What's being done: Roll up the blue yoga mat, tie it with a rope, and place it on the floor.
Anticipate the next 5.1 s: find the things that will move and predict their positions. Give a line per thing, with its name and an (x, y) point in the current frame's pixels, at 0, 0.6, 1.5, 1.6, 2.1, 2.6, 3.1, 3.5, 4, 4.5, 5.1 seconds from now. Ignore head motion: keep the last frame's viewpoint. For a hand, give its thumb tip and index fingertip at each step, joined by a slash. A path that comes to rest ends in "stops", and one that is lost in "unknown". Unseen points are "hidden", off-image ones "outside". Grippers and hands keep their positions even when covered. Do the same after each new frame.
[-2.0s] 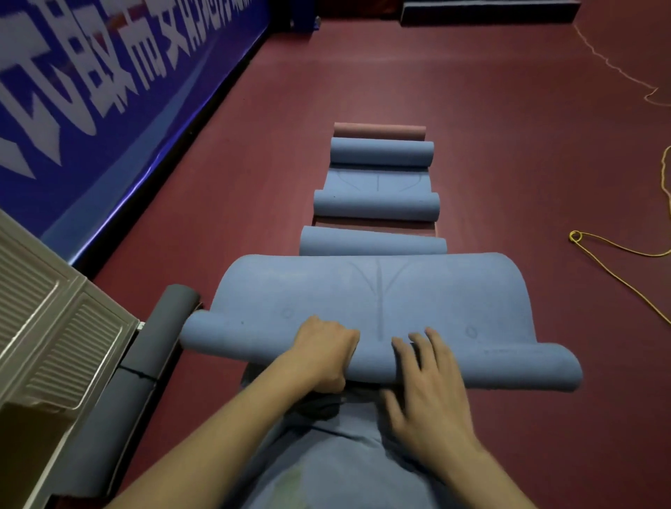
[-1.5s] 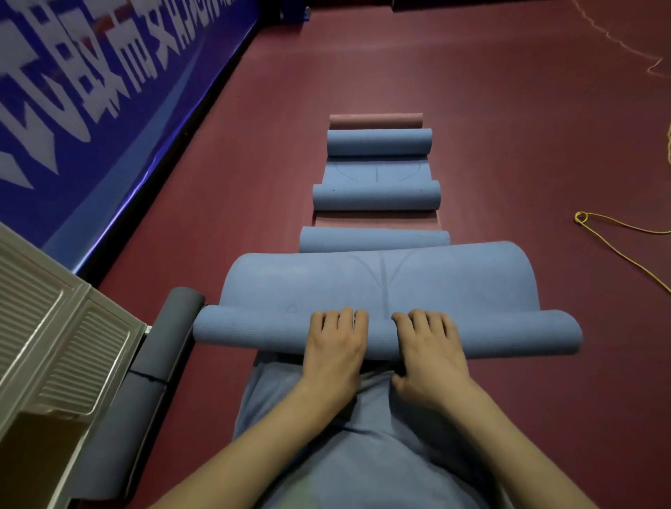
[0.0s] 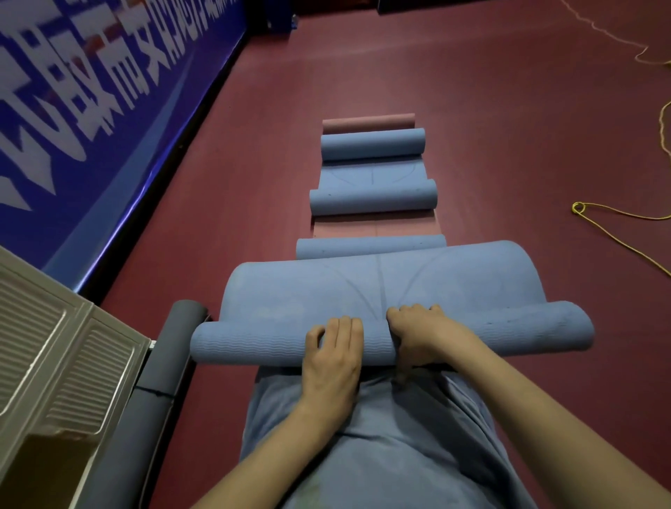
blue yoga mat: (384, 315) (383, 301) (383, 312) (384, 310) (382, 313) (381, 320) (383, 308) (381, 327) (377, 316) (378, 305) (378, 322)
left hand: (346, 357)/(348, 326) (352, 348)/(351, 312) (340, 353)/(348, 326) (341, 353)/(349, 327) (354, 363)/(348, 326) (359, 383)/(351, 338) (351, 356)/(347, 312) (338, 392)/(338, 343) (331, 371)/(334, 321) (342, 354)/(336, 306) (350, 387)/(345, 310)
right hand: (398, 383)/(395, 329) (404, 334)/(388, 300) (402, 355)/(387, 315) (402, 353)/(381, 312) (412, 369)/(395, 331) (403, 369)/(387, 330) (405, 357)/(391, 305) (404, 378)/(387, 340) (394, 375)/(388, 327) (398, 342)/(390, 301) (405, 390)/(396, 334)

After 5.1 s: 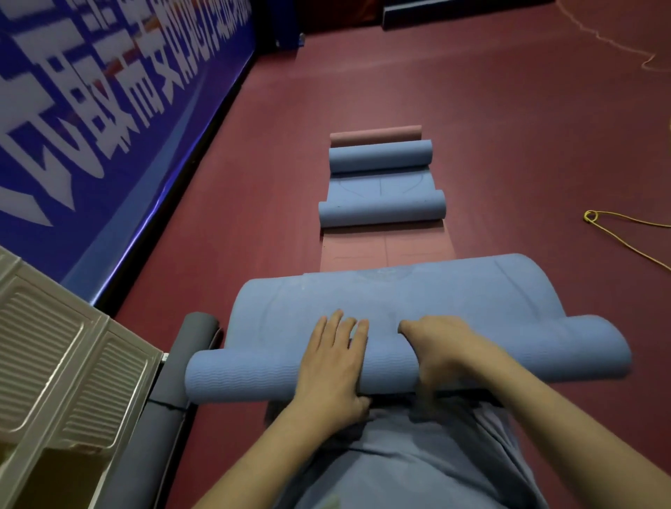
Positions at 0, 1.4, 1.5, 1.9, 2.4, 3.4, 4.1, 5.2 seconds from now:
blue yoga mat: (392, 336) (398, 296) (397, 297) (397, 342) (393, 324) (393, 334) (385, 311) (387, 314)
left hand: (365, 402)/(359, 324) (362, 342)/(358, 278) (357, 337)/(357, 283) (351, 401)/(354, 343) (355, 362)/(353, 309) (356, 394)/(348, 341) (370, 371)/(357, 275) (364, 349)/(353, 295)
right hand: (422, 406)/(411, 348) (426, 334)/(427, 273) (430, 338)/(425, 273) (434, 401)/(430, 334) (424, 339)/(434, 310) (413, 361)/(438, 322) (391, 314)/(426, 303) (415, 300)/(431, 303)

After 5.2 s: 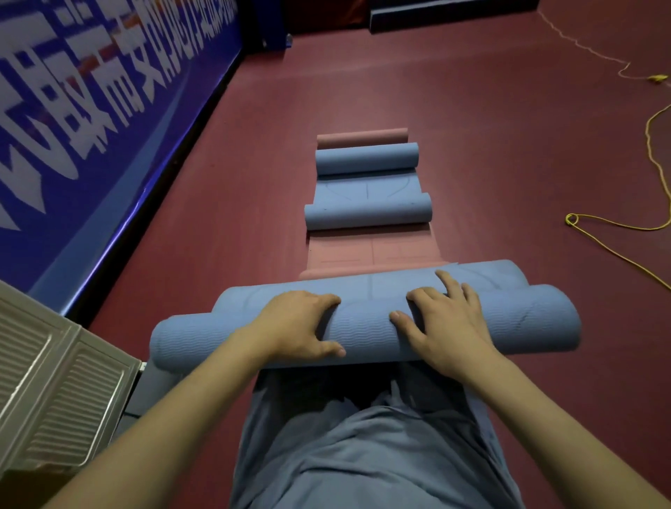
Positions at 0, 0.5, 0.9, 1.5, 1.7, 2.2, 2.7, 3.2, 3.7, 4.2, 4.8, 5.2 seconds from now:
blue yoga mat: (369, 323) (368, 319) (371, 336) (369, 318) (369, 316) (371, 327) (366, 319) (374, 338) (372, 317) (368, 313) (376, 314) (372, 301)
left hand: (345, 361)/(335, 303) (339, 365)/(332, 312) (346, 391)/(341, 335) (350, 378)/(341, 290) (352, 360)/(345, 297) (348, 381)/(345, 321) (351, 379)/(343, 282) (350, 395)/(341, 340) (353, 343)/(353, 294) (344, 361)/(336, 305) (346, 331)/(337, 291) (345, 368)/(339, 293)
right hand: (397, 309)/(414, 311) (396, 291)/(418, 309) (403, 328)/(425, 308) (409, 313)/(417, 277) (404, 302)/(420, 295) (410, 334)/(433, 306) (406, 292)/(429, 306) (403, 308)/(443, 329) (422, 302)/(443, 308) (399, 286)/(439, 299) (427, 288)/(435, 294) (414, 261)/(436, 287)

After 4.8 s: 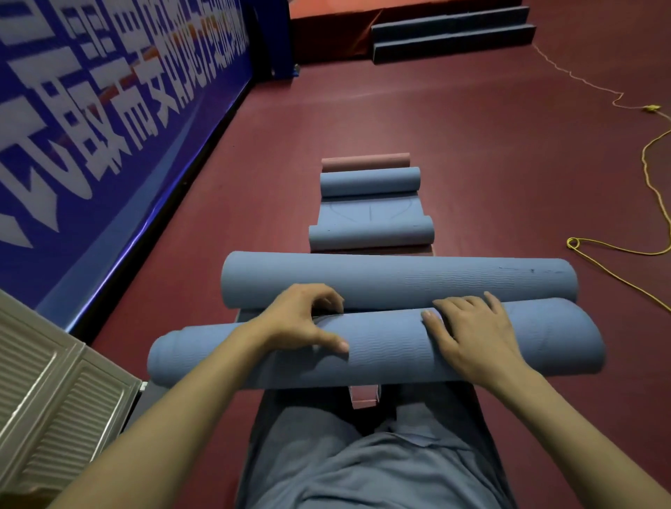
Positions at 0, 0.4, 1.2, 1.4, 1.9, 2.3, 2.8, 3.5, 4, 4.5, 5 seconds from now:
blue yoga mat: (380, 338) (375, 325) (387, 345) (388, 330) (384, 325) (384, 345) (380, 320) (390, 319) (355, 251) (371, 263) (382, 273)
left hand: (350, 355)/(342, 315) (348, 393)/(344, 317) (347, 350)/(349, 307) (348, 312)/(349, 302) (350, 376)/(348, 311) (356, 386)/(355, 335) (355, 379)/(348, 290) (339, 300)/(327, 288) (345, 304)/(320, 274) (369, 293)/(352, 239) (376, 296)/(373, 248)
right hand: (429, 313)/(438, 319) (417, 286)/(438, 312) (427, 298)/(450, 325) (434, 292)/(450, 306) (430, 282)/(446, 305) (435, 291)/(450, 291) (440, 285)/(449, 295) (401, 375)/(392, 281) (399, 297)/(392, 237) (377, 277)/(385, 209) (388, 237)/(402, 148)

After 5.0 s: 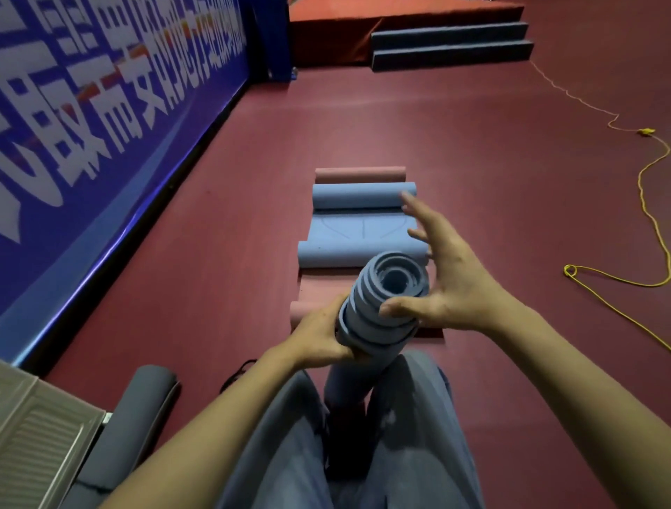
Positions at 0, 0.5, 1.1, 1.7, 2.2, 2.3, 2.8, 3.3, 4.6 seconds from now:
blue yoga mat: (372, 325) (365, 339) (349, 344) (347, 376) (353, 407) (353, 407) (353, 407) (353, 407) (333, 357)
black tie rope: (239, 375) (239, 375) (239, 375) (239, 375) (239, 375) (239, 375) (246, 392) (261, 320) (324, 380)
left hand: (365, 355)/(364, 296) (335, 294)/(346, 295) (340, 291)/(334, 306) (333, 329)/(329, 327) (255, 373)/(259, 379) (254, 384)/(253, 387) (259, 410)/(257, 408) (254, 307)/(251, 308) (294, 385)/(305, 332)
right hand: (381, 307)/(401, 198) (348, 319)/(363, 261) (321, 336)/(333, 270) (323, 345)/(326, 296) (331, 331)/(340, 342) (326, 332)/(340, 342) (299, 328)/(310, 337) (262, 319)/(267, 278) (361, 384)/(351, 308)

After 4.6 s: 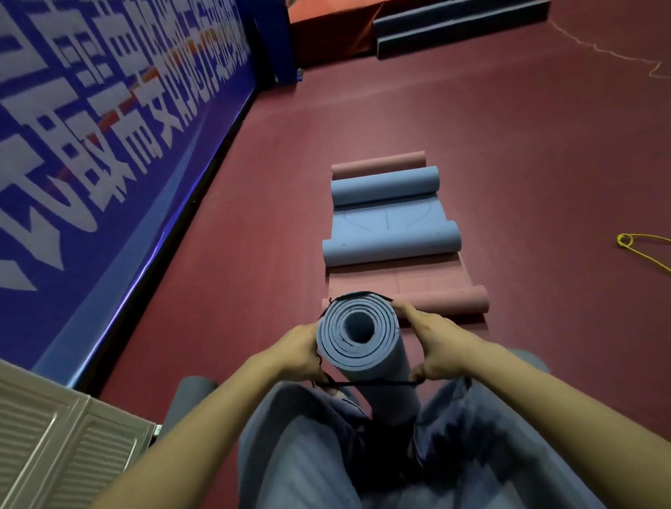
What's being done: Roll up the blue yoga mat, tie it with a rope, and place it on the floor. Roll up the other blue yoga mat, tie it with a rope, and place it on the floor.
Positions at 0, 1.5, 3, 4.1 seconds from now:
blue yoga mat: (372, 357) (405, 362) (217, 444) (217, 444)
black tie rope: (367, 383) (394, 385) hidden hidden
left hand: (337, 392)/(341, 334) (401, 387)/(377, 342) (291, 334)/(286, 337) (381, 342)/(375, 330)
right hand: (410, 386)/(388, 304) (418, 368)/(415, 352) (350, 334)/(358, 319) (411, 306)/(422, 305)

